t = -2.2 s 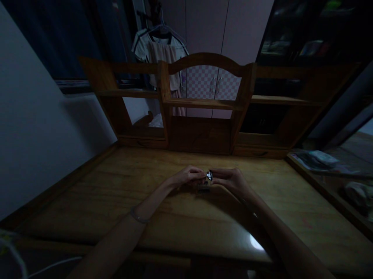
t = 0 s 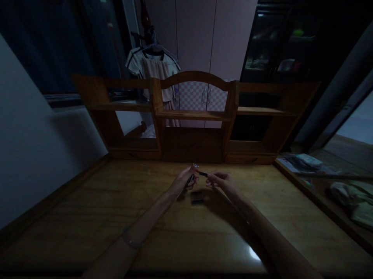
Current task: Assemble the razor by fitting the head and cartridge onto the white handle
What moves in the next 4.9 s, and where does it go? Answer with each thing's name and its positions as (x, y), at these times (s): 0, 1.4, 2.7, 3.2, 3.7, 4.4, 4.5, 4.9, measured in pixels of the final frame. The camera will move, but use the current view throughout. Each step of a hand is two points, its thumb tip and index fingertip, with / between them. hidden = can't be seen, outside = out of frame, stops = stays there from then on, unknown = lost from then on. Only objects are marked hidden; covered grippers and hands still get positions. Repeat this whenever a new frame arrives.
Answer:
small dark razor cartridge: (203, 174) (196, 168) (199, 170) (199, 170) (199, 170) (199, 170) (200, 170) (204, 171)
left hand: (196, 168)/(201, 174) (194, 169)/(194, 170) (197, 171)/(196, 171) (197, 171)/(196, 171) (197, 171)/(196, 171) (197, 171)/(197, 172) (197, 172)/(198, 171) (202, 174)/(203, 169)
right hand: (211, 174)/(208, 177) (214, 194)/(209, 191) (221, 202)/(212, 200) (223, 205)/(220, 206) (215, 198)/(212, 202) (211, 200)/(208, 202) (210, 195)/(210, 200) (195, 191)/(196, 193)

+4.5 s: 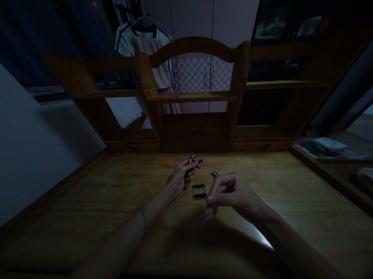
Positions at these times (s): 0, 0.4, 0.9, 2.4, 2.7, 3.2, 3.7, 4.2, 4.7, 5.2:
black and silver razor handle: (188, 172) (191, 175) (193, 171) (206, 170) (208, 169) (204, 170) (208, 172) stops
small dark razor cartridge: (200, 161) (204, 162) (209, 165) (195, 164) (195, 164) (195, 168) (196, 168) stops
left hand: (197, 163)/(198, 162) (202, 166)/(204, 159) (207, 170)/(208, 164) (193, 168)/(196, 155) (194, 168)/(198, 156) (195, 170)/(199, 159) (194, 171)/(199, 162) (196, 172)/(201, 163) (197, 173)/(201, 165) (199, 175)/(201, 165)
right hand: (209, 195)/(210, 200) (193, 187)/(196, 187) (192, 189)/(192, 188) (209, 170)/(211, 178) (211, 168)/(212, 176) (208, 172)/(212, 180) (209, 171)/(213, 181) (208, 173)/(216, 183) (207, 174)/(215, 183) (207, 176)/(212, 183)

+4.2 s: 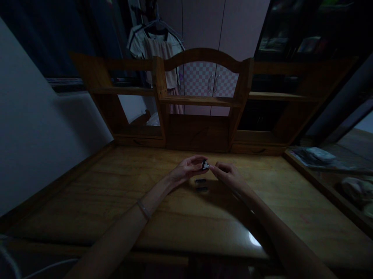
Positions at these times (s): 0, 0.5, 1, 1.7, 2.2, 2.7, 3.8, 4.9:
black and silver razor handle: (211, 167) (211, 169) (211, 169) (210, 169) (226, 161) (220, 166) (230, 159) (319, 183)
small dark razor cartridge: (203, 164) (203, 165) (204, 165) (203, 166) (223, 149) (215, 152) (230, 145) (303, 161)
clear plastic cartridge case: (202, 185) (202, 185) (202, 185) (202, 185) (202, 185) (202, 185) (202, 185) (223, 170)
left hand: (203, 166)/(206, 159) (203, 167)/(206, 160) (204, 169)/(205, 161) (204, 165)/(205, 161) (199, 158)/(202, 162) (202, 160)/(205, 164) (208, 166)/(208, 165) (222, 183)/(224, 167)
right hand: (212, 167)/(218, 176) (212, 168)/(217, 177) (211, 170)/(214, 177) (211, 170)/(212, 175) (218, 165)/(218, 168) (215, 167)/(212, 170) (231, 152)/(223, 162) (309, 169)/(308, 172)

